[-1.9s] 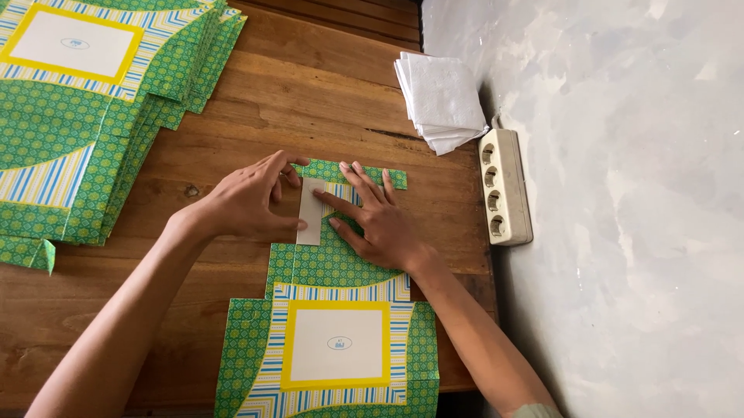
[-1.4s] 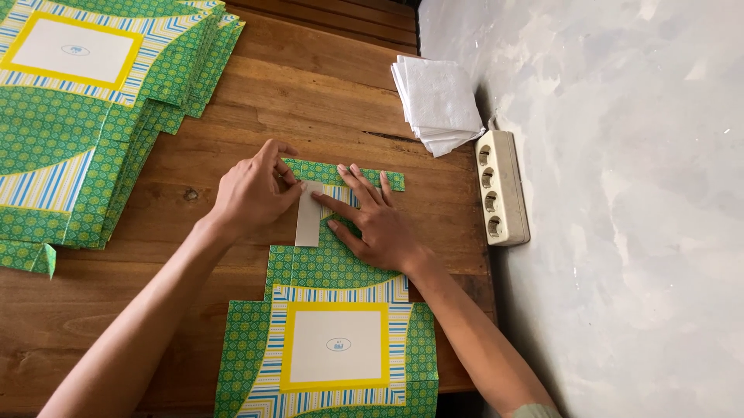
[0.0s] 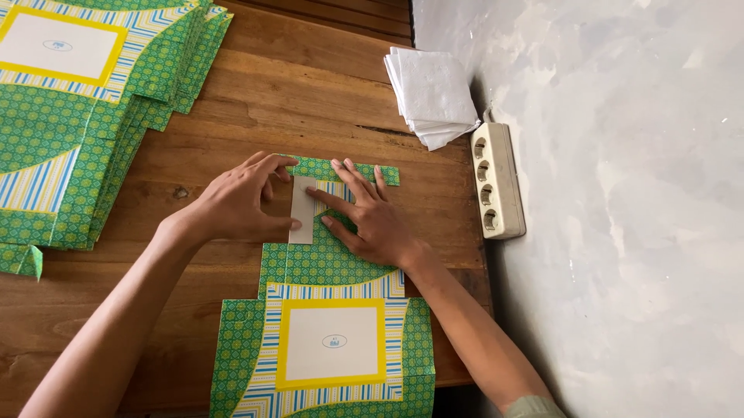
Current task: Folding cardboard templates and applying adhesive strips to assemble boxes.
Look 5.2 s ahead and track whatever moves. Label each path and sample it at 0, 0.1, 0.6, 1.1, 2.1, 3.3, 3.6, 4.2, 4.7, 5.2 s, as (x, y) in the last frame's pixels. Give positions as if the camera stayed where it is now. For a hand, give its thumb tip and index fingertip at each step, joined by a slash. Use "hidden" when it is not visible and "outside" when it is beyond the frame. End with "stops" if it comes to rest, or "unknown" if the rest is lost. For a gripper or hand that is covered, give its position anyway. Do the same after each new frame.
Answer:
green patterned cardboard box template: (329, 295) (329, 294) (331, 294) (324, 274) (403, 289) (313, 248) stops
left hand: (294, 232)/(295, 167) (296, 222)/(294, 166) (300, 181)/(285, 167) (287, 187)/(287, 171) (255, 313)/(291, 321) (340, 272)/(339, 202) (339, 275)/(348, 207) (344, 273)/(351, 248) stops
right hand: (322, 216)/(309, 191) (325, 220)/(316, 185) (396, 212)/(396, 177) (397, 198)/(402, 151) (342, 231)/(321, 212) (387, 231)/(405, 257) (369, 244)/(372, 248) (365, 230)/(376, 224) (364, 249)/(374, 217) (361, 274)/(367, 214)

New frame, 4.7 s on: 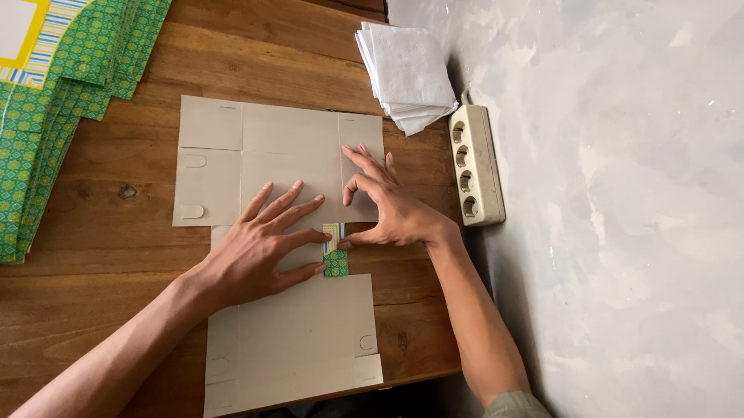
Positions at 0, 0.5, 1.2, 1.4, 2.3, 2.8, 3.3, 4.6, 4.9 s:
left hand: (321, 266)/(328, 240) (321, 267)/(328, 239) (322, 268)/(328, 239) (321, 268)/(328, 239) (320, 267)/(328, 240) (314, 271)/(331, 237) (219, 266)/(185, 248) (236, 280)/(206, 239) (249, 303)/(205, 260)
right hand: (342, 244)/(351, 209) (339, 272)/(343, 206) (340, 232)/(350, 207) (344, 221)/(350, 203) (339, 274)/(343, 202) (343, 222)/(346, 202) (340, 269)/(328, 174) (343, 234)/(313, 178) (299, 246)/(253, 220)

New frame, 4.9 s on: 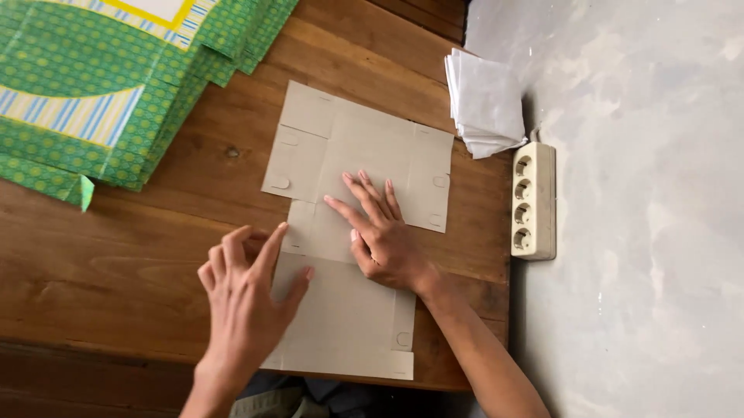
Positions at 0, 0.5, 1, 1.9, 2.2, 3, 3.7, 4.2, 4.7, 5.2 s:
left hand: (308, 273)/(281, 225) (334, 280)/(323, 233) (318, 207)/(317, 197) (312, 244)/(314, 188) (312, 253)/(316, 188) (315, 233)/(313, 189) (320, 215)/(312, 187) (308, 250)/(317, 190) (320, 215)/(314, 189) (321, 213)/(312, 190)

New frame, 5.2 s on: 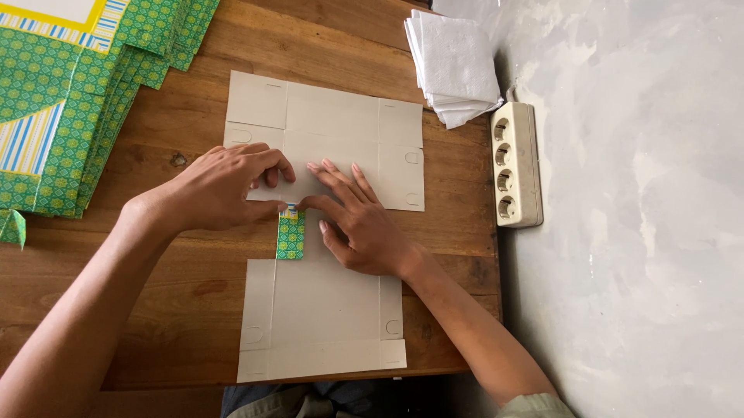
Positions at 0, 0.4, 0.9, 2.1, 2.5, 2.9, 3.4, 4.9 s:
green patterned cardboard box template: (325, 230) (326, 230) (326, 230) (324, 230) (323, 230) (329, 228) (393, 123) (307, 207)
left hand: (287, 213)/(274, 188) (287, 220)/(277, 186) (284, 258)/(276, 187) (287, 254)/(280, 184) (288, 200)/(271, 187) (271, 146)/(272, 149) (230, 102)/(309, 127) (352, 267)/(356, 193)
right hand: (322, 226)/(297, 204) (322, 225)/(298, 204) (322, 226)/(298, 206) (321, 225)/(299, 199) (301, 225)/(306, 212) (284, 236)/(298, 236) (460, 193)/(438, 183) (356, 207)/(362, 199)

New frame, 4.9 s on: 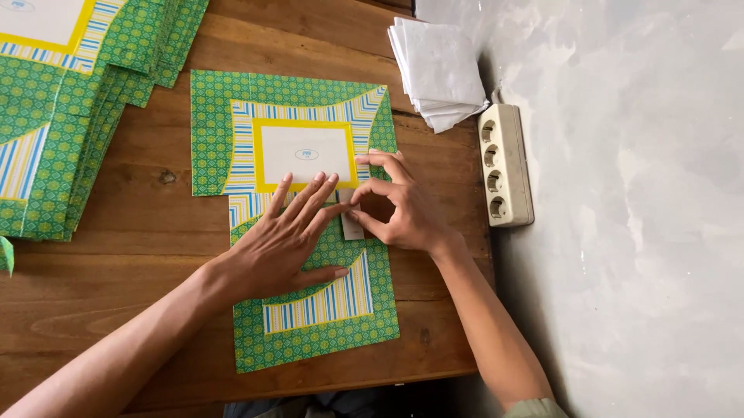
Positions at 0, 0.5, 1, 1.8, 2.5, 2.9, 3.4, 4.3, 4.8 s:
green patterned cardboard box template: (302, 216) (307, 242) stops
left hand: (350, 274)/(350, 200) (346, 286)/(352, 250) stops
right hand: (351, 214)/(356, 206) (363, 229)/(368, 202) (359, 244)/(366, 206) (354, 280)/(360, 203) (356, 245)/(361, 205) (356, 256)/(361, 205) (350, 280)/(360, 204) (359, 234)/(361, 204) (352, 272)/(359, 204)

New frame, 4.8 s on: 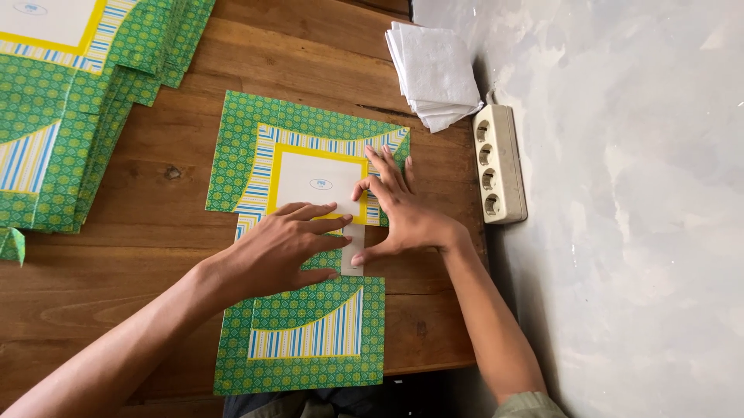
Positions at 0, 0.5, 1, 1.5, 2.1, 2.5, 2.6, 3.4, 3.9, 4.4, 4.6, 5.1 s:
green patterned cardboard box template: (306, 240) (309, 242) (311, 246) (310, 245) (313, 241) (320, 243) stops
left hand: (337, 276)/(348, 248) (288, 262)/(260, 201) (293, 313)/(234, 240) (287, 308)/(234, 238) (287, 266)/(282, 241) (281, 255)/(283, 251) (281, 241)/(278, 233) (289, 256)/(275, 210) (292, 282)/(278, 211) (276, 225)/(288, 203) (285, 230)/(288, 205) (287, 271)/(279, 209)
right hand: (350, 267)/(357, 202) (355, 260)/(360, 202) (350, 225)/(322, 199) (340, 227)/(308, 203) (344, 230)/(291, 239) (306, 253)/(287, 231) (307, 252)/(290, 238) (304, 243)/(292, 236) stops

